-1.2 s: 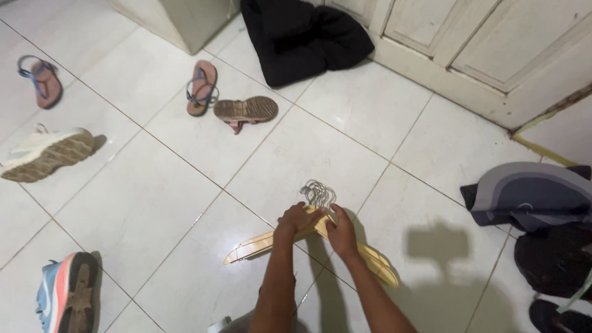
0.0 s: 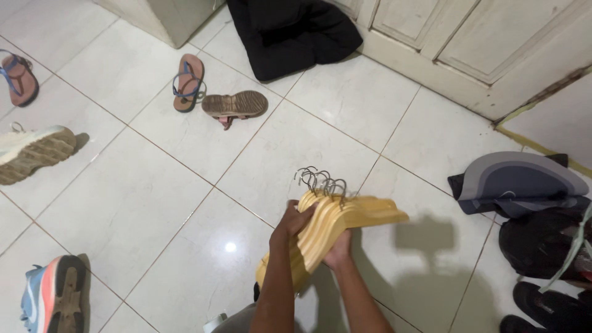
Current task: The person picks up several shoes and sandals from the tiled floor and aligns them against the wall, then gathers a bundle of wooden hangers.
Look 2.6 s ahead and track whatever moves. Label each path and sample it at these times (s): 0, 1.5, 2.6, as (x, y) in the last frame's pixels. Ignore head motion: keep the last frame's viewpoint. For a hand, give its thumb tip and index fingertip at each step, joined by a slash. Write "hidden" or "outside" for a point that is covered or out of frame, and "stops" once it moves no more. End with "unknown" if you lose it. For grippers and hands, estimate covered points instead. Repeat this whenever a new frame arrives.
right hand: (346, 214)/(326, 207) outside unknown

